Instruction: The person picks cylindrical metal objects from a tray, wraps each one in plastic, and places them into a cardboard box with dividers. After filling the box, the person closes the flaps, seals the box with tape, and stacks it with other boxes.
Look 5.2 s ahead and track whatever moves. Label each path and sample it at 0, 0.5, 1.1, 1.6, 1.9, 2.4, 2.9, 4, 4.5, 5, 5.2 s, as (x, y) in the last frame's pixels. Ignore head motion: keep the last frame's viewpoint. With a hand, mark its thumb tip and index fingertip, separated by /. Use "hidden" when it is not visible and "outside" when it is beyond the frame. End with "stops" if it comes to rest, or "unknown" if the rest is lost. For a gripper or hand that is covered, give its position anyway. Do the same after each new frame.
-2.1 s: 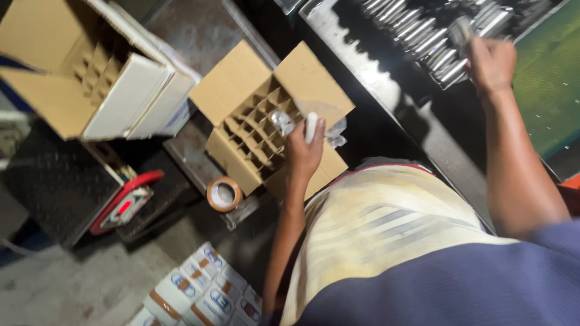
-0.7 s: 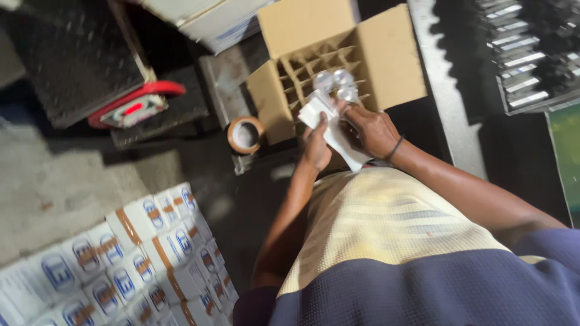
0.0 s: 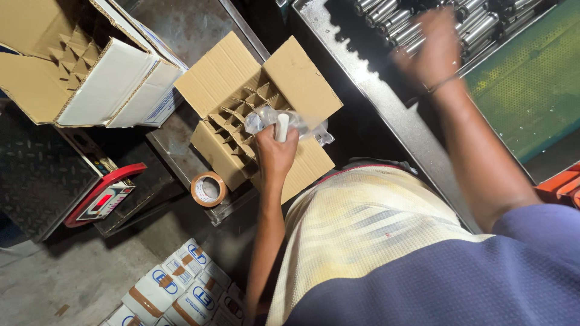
brown cardboard box with dividers: (256, 125) (256, 125) (256, 125) (267, 118) (264, 119) (271, 119) (266, 123) stops
bundle of plastic bags: (282, 129) (296, 130) (303, 141) (255, 154) (261, 160) (260, 156) (286, 157) (292, 133) (310, 142) (272, 185) (291, 173)
steel cylinder: hidden hidden (337, 135) (273, 136) stops
clear plastic bag: (304, 127) (318, 121) (332, 137) (273, 136) stops
steel cylinder: hidden hidden hidden hidden hidden hidden hidden (382, 26) (331, 121) (315, 135) (306, 141)
clear plastic bag: hidden hidden hidden hidden hidden hidden hidden (315, 125) (317, 129) (311, 135) (304, 142)
left hand: (294, 127)/(290, 131) (309, 124)/(307, 128) (305, 118)/(311, 115) (266, 151)/(260, 154) (270, 153)/(264, 152) (276, 148)/(264, 152) (279, 141)/(282, 129) (307, 128)/(299, 135) (313, 137)/(316, 137) (279, 164)/(275, 156) (299, 162)/(282, 138)

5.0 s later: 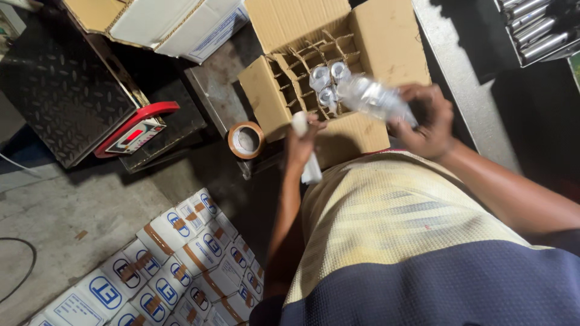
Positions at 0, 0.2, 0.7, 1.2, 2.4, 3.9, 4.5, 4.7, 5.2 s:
bundle of plastic bags: (305, 145) (328, 136) (314, 138) (337, 111) (356, 90) (313, 141) (310, 127) (327, 123) (346, 91)
steel cylinder: (376, 98) (352, 104) hidden hidden hidden hidden hidden hidden hidden
clear plastic bag: (372, 97) (350, 104) hidden hidden hidden hidden hidden hidden hidden
steel cylinder: hidden hidden hidden hidden (507, 17) (362, 101) hidden hidden hidden
clear plastic bag: hidden hidden hidden hidden (380, 77) (360, 101) hidden hidden hidden
clear plastic bag: hidden hidden hidden hidden hidden hidden hidden (345, 99) (358, 82)
left hand: (317, 124)/(313, 115) (338, 126)/(325, 96) (328, 121)/(318, 96) (334, 89)/(335, 73) (377, 86)/(366, 93) (323, 120)/(322, 121) (302, 109)/(311, 99) (321, 97)/(323, 87) (360, 93)/(353, 90)
right hand: (384, 115)/(391, 93) (362, 124)/(358, 87) (344, 97)/(345, 81) (366, 86)/(371, 80) (514, 25)/(517, 22) (370, 110)/(367, 95) (333, 113)/(337, 99) (350, 95)/(356, 96) (442, 66)/(463, 24)

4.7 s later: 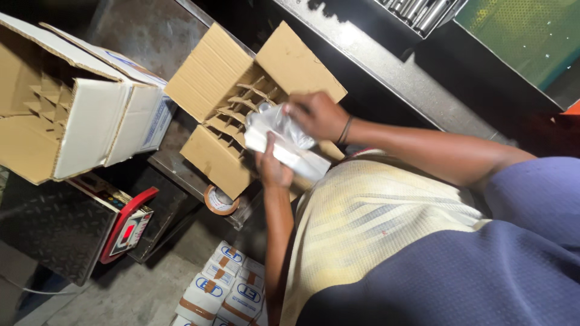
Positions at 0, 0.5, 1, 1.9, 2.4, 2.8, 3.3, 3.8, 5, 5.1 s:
bundle of plastic bags: (285, 152) (284, 121) (293, 123) (282, 165) (279, 154) (282, 106) (245, 108) (260, 114) (256, 176) (261, 180)
clear plastic bag: (288, 127) (290, 110) (314, 99) (275, 141) hidden hidden hidden hidden hidden hidden
steel cylinder: hidden hidden hidden hidden hidden hidden outside outside (321, 147) (325, 137)
clear plastic bag: hidden hidden hidden hidden hidden (312, 110) (271, 113) (284, 108) (319, 148) (321, 141)
left hand: (268, 134)/(268, 122) (296, 118)/(290, 118) (306, 109)/(303, 113) (281, 144)/(269, 134) (271, 139)/(268, 129) (288, 109)/(281, 101) (271, 101)/(265, 103) (280, 106)/(275, 106) (249, 156)/(250, 150) (251, 163)/(251, 159)
right hand: (288, 124)/(295, 122) (353, 67)/(353, 26) unknown

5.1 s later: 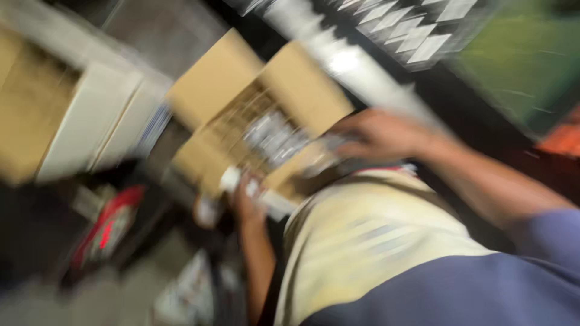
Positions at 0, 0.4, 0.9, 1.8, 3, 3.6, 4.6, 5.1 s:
bundle of plastic bags: (254, 192) (260, 205) (263, 208) (277, 169) (275, 151) (301, 144) (275, 165) (287, 140)
steel cylinder: (326, 152) (254, 103) (242, 110) stops
clear plastic bag: (322, 156) (242, 105) (240, 111) stops
steel cylinder: hidden hidden hidden hidden outside (299, 125) hidden hidden
left hand: (245, 174)/(245, 170) (241, 184)/(244, 189) (245, 187)/(249, 192) (258, 162)/(257, 151) (288, 142)/(283, 146) (304, 136)/(310, 137) (264, 157)/(265, 147) (297, 132)/(297, 132)
right hand: (344, 153)/(334, 132) (261, 110)/(260, 92) (245, 109)/(243, 100) (270, 149)/(268, 144) outside (312, 124)/(298, 113) (276, 148)/(270, 138) (319, 127)/(303, 97)

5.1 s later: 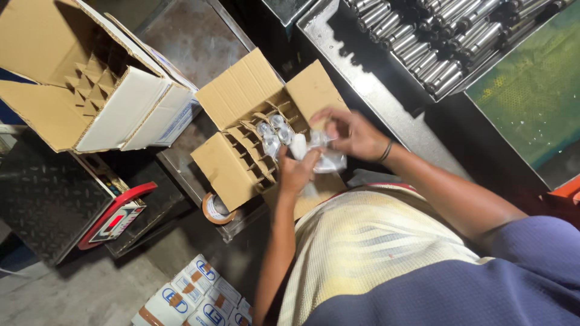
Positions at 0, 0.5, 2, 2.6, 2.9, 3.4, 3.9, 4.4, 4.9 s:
bundle of plastic bags: (300, 154) (297, 152) (250, 154) (270, 155) (275, 161) (274, 146) (281, 144) (288, 168) (257, 145)
steel cylinder: hidden outside (275, 113) hidden hidden hidden hidden hidden hidden
clear plastic bag: (324, 152) (306, 135) (260, 116) hidden hidden hidden hidden hidden hidden
steel cylinder: hidden hidden hidden hidden hidden (385, 25) (361, 75) (318, 152) (270, 94)
clear plastic bag: hidden hidden hidden hidden (306, 149) (300, 143) (301, 134) (312, 152) (261, 93)
left hand: (311, 147)/(310, 147) (307, 145)/(302, 149) (248, 127)/(235, 119) (267, 141)/(265, 128) (283, 140)/(282, 140) (288, 143)/(281, 148) (294, 136)/(289, 146) (285, 141)/(292, 143) (251, 119)/(237, 108)
right hand: (332, 145)/(320, 115) outside (285, 125)/(281, 101) (280, 144)/(276, 130) (318, 133)/(316, 128) (367, 58)/(384, 29) (377, 74)/(377, 70) (313, 145)/(305, 141) (275, 109)/(273, 80)

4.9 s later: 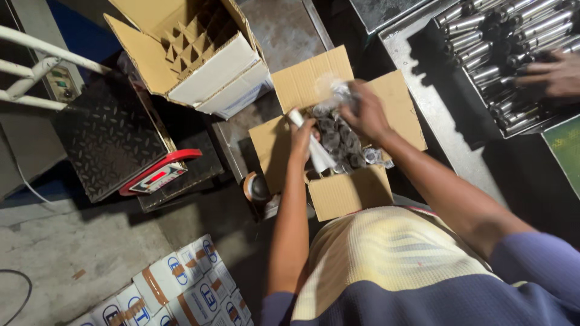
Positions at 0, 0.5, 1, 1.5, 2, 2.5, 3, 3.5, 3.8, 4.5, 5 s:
bundle of plastic bags: (310, 141) (340, 165) (342, 144) (345, 154) (375, 157) (310, 197) (329, 180) (356, 172) (343, 158) (389, 162) (311, 200)
steel cylinder: (344, 95) (341, 101) (338, 107) stops
clear plastic bag: (335, 92) (337, 100) (338, 107) stops
steel cylinder: hidden hidden hidden (465, 57) (381, 145) (345, 163) (336, 168) (327, 172) (327, 172) (327, 172) hidden
clear plastic bag: hidden hidden (368, 139) (368, 144) (361, 141) (338, 161) (332, 167) (327, 172) (327, 172) (327, 172) hidden
steel cylinder: hidden hidden hidden hidden hidden hidden hidden hidden (509, 95) (392, 146) (327, 158)
clear plastic bag: hidden hidden hidden hidden hidden hidden hidden (378, 168) (364, 153) (365, 140) (319, 158)
left hand: (313, 115)/(301, 102) (330, 143)/(332, 133) (355, 146)/(348, 151) (360, 147)/(350, 155) (381, 152)/(380, 145) (317, 171)/(309, 161) (324, 165)/(323, 154) (371, 160)/(366, 160) (358, 158)/(344, 162) (389, 153)/(390, 151) (301, 174)/(306, 177)
right hand: (345, 110)/(352, 82) (350, 143)/(351, 136) (390, 135)/(389, 107) (454, 64)/(477, 52) (404, 153)/(399, 136) (351, 177)/(347, 161) (339, 176)/(337, 163) (392, 165)/(382, 139) (488, 121)/(502, 104) (406, 157)/(396, 137) (333, 162)/(328, 145)

